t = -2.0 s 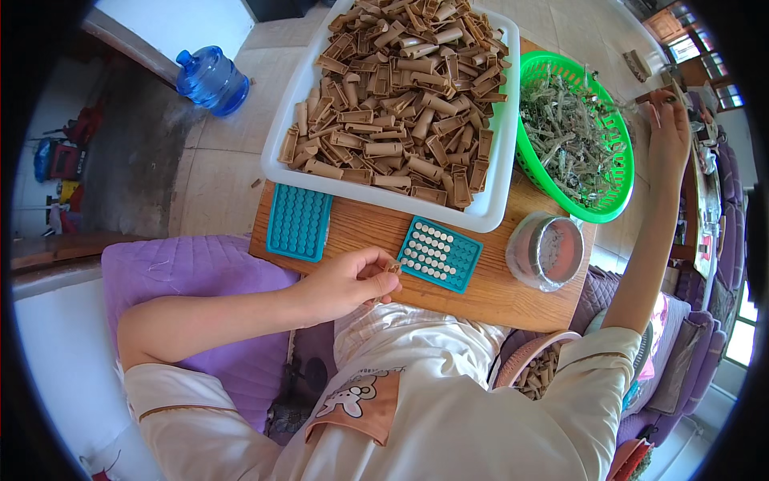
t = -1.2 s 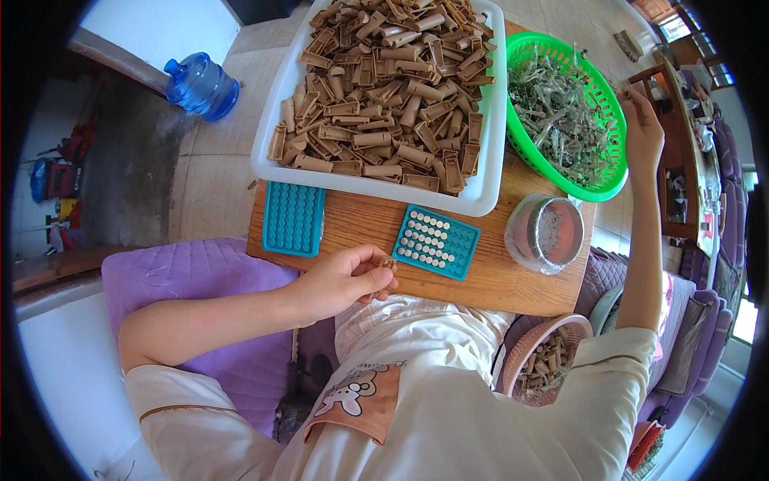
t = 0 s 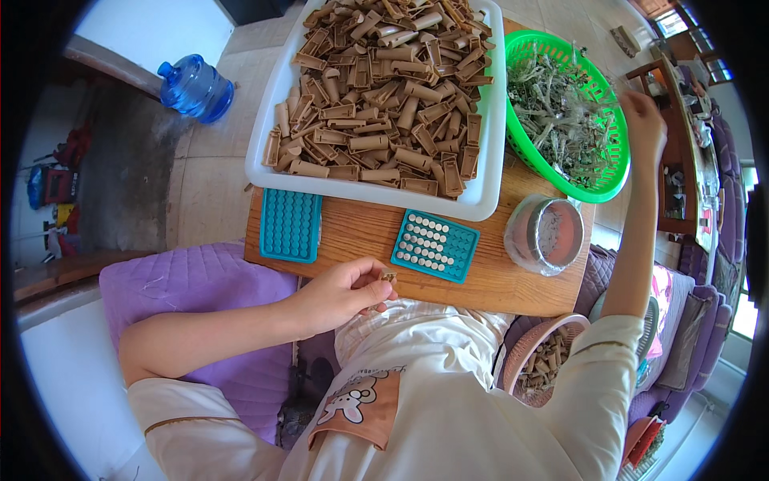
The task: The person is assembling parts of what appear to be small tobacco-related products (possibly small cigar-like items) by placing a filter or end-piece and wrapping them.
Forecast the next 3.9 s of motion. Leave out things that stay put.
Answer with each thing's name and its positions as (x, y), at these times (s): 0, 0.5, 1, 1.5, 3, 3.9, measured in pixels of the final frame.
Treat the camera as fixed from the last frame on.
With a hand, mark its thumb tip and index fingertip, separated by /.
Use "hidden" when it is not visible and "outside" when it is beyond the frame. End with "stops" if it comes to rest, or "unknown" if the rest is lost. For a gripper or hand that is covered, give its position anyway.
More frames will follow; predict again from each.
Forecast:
brown plastic half-shell: (388, 278) (385, 281) (386, 278) (386, 280) (381, 283) (364, 263)
left hand: (391, 283)/(392, 286) (388, 286)/(391, 289) (388, 282)/(391, 287) (390, 286)/(391, 290) (388, 292)/(394, 286) (370, 277)/(382, 271)
right hand: (624, 96)/(629, 93) (643, 122)/(648, 119) (595, 149)/(599, 147) (570, 87)/(575, 80) (717, 112)/(713, 102) (550, 176)/(540, 140)

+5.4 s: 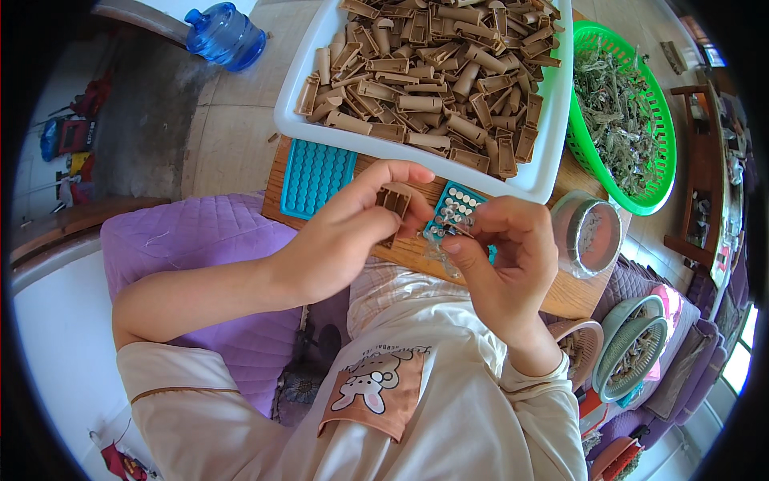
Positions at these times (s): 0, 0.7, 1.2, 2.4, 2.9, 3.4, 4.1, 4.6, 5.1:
brown plastic half-shell: (394, 207) (419, 232) (416, 234) (401, 198) (417, 219) (416, 241) (416, 251) (412, 249) (408, 257)
silver wire light string with switch module: (454, 231) (446, 238) (428, 246) (402, 192) (409, 227) (417, 226) (418, 245) (413, 237) (412, 243)
left hand: (399, 217)/(427, 180) (428, 291)/(437, 203) (423, 278)/(427, 207) (391, 173)/(415, 165) (415, 235)/(425, 197) (419, 238)/(430, 216) (420, 260)/(431, 236) (413, 246)/(429, 236) (410, 251)/(427, 244)
right hand: (447, 235)/(476, 216) (443, 256)/(464, 247) (423, 267)/(434, 255) (411, 234)/(433, 200) (397, 232)/(426, 214) (490, 244)/(494, 231) (429, 258)/(440, 254) (464, 269)/(475, 258) (487, 241)/(488, 233)

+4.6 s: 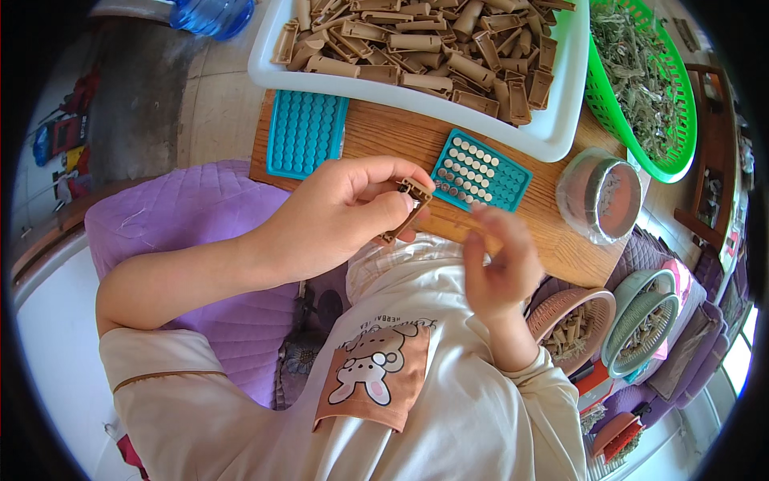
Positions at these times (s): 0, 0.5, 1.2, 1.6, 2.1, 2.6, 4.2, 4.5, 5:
brown plastic half-shell: (408, 207) (405, 216) (416, 213) (406, 215) (410, 230) (410, 222) (411, 146) (401, 141) (394, 144)
brown plastic half-shell cover: hidden hidden hidden hidden hidden hidden (461, 162) (432, 147) (394, 128)
silver wire light string with switch module: (410, 192) (408, 200) (414, 215) (406, 202) (413, 214) (409, 223) (413, 163) (408, 162) hidden
silver button battery: hidden hidden hidden hidden (480, 212) (419, 231) hidden hidden hidden
left hand: (409, 203)/(430, 190) (407, 209)/(427, 201) (410, 235)/(426, 210) (407, 215)/(424, 211) (415, 226)/(431, 216) (404, 242)/(420, 218) (409, 170)/(419, 121) (409, 173)/(412, 116) (410, 170)/(412, 123)
right hand: (472, 230)/(485, 217) (496, 199)/(498, 190) (427, 229)/(438, 226) (492, 214)/(502, 203) (483, 220)/(495, 214) (425, 238)/(439, 232) (460, 191)/(469, 141) (425, 181)/(438, 142) (375, 169)/(395, 149)

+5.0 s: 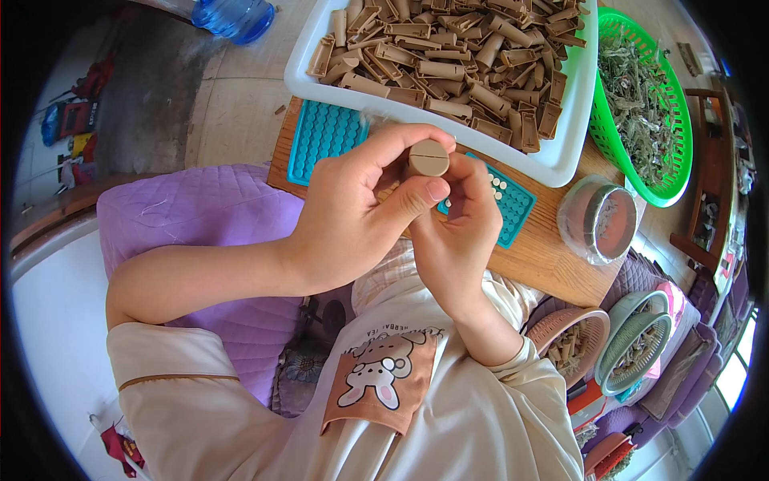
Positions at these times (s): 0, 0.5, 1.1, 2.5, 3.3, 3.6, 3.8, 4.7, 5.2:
brown plastic half-shell: (428, 164) (443, 154) (440, 196) (426, 188) (423, 206) (432, 202) (424, 196) (446, 198) (490, 185)
brown plastic half-shell cover: (429, 149) (446, 143) (447, 198) (435, 190) (431, 208) (440, 204) (432, 198) (450, 191) (491, 180)
small clear plastic pull tab: hidden hidden hidden hidden (442, 184) (459, 185) (445, 180) (466, 175) hidden
left hand: (446, 187)/(446, 147) (461, 181)/(461, 143) (436, 163)/(456, 168) (421, 150)/(441, 175) (423, 171)/(438, 196) (428, 161)/(447, 188) (421, 156)/(440, 184) (441, 166)/(454, 188) (442, 160)/(445, 150)
right hand: (406, 184)/(425, 168) (407, 185)/(398, 179) (607, 218)/(611, 212) (558, 192)/(559, 191) (445, 188)/(450, 189) (465, 182)/(463, 181) (453, 179)/(451, 177) (460, 183)/(464, 158) (478, 197)/(490, 176)

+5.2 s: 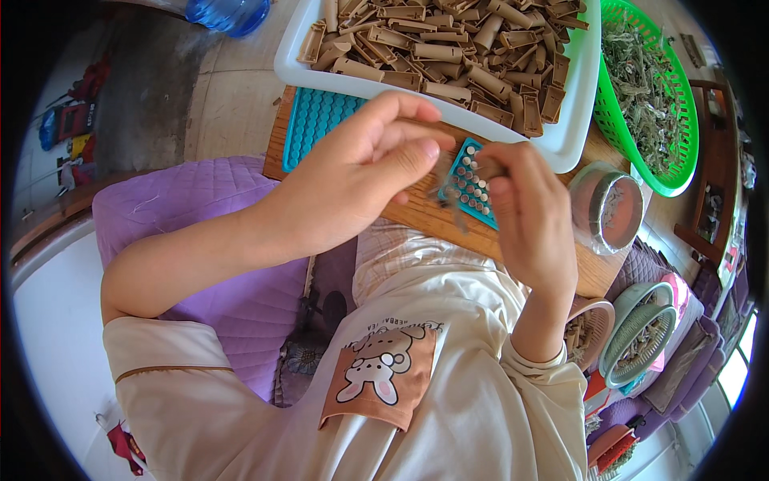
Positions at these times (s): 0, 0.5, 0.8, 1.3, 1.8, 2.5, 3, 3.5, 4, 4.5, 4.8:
brown plastic half-shell: (490, 171) (544, 197) (525, 220) (542, 249) (535, 223) (529, 210) (503, 171) hidden hidden hidden hidden
brown plastic half-shell cover: (491, 165) (549, 187) (527, 211) (545, 241) (537, 213) (540, 209) (513, 170) hidden hidden hidden hidden
silver wire light string with switch module: (449, 192) (493, 189) (480, 224) (525, 219) (506, 204) (488, 149) (468, 191) hidden hidden hidden hidden
silver wire light string with switch module: hidden hidden (463, 234) (404, 129) (418, 132) (410, 124) (427, 121) (411, 176) (441, 200) (450, 255) (455, 233)
left hand: (437, 144)/(442, 134) (462, 258)/(475, 184) (452, 259)/(459, 204) (441, 241)/(452, 208) (426, 246)/(440, 217) (420, 225)/(427, 214) (420, 227)/(433, 210) (429, 246)/(429, 224) (439, 208)/(448, 191) (437, 240)/(442, 218) (440, 197)/(449, 179)
right hand: (478, 183)/(490, 161) (564, 204)/(516, 182) (523, 267)/(508, 198) (475, 257)/(527, 218) (490, 248)/(502, 207) (476, 180)/(496, 177) (471, 171)/(477, 177) (587, 333)/(590, 322) (592, 169)/(595, 150) (504, 31)/(494, 19) (512, 44)/(506, 34)

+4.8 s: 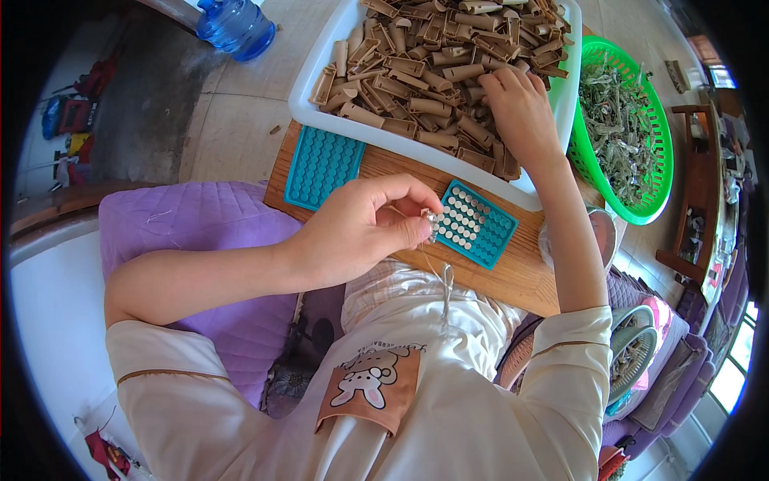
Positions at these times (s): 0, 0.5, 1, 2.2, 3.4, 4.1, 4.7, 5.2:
brown plastic half-shell: hidden (470, 142) (430, 174) (396, 163) (414, 212) (424, 250) (427, 227) (432, 238)
silver wire light string with switch module: (440, 262) (435, 263) (410, 231) (397, 169) (414, 197) (427, 235) (421, 232) (427, 240)
left hand: (428, 232)/(436, 217) (423, 199)/(421, 181) (415, 185)/(409, 164) (396, 152)/(411, 153) (424, 207)/(433, 195) (435, 246)/(446, 233) (428, 251)/(435, 221) (432, 253)/(443, 227)
right hand: (496, 94)/(491, 84) (481, 151)/(492, 129) (427, 198)/(440, 169) (419, 197)/(438, 190) (465, 221)/(473, 209) (498, 217)/(496, 199) (438, 267)/(431, 240) (439, 253)/(456, 245)

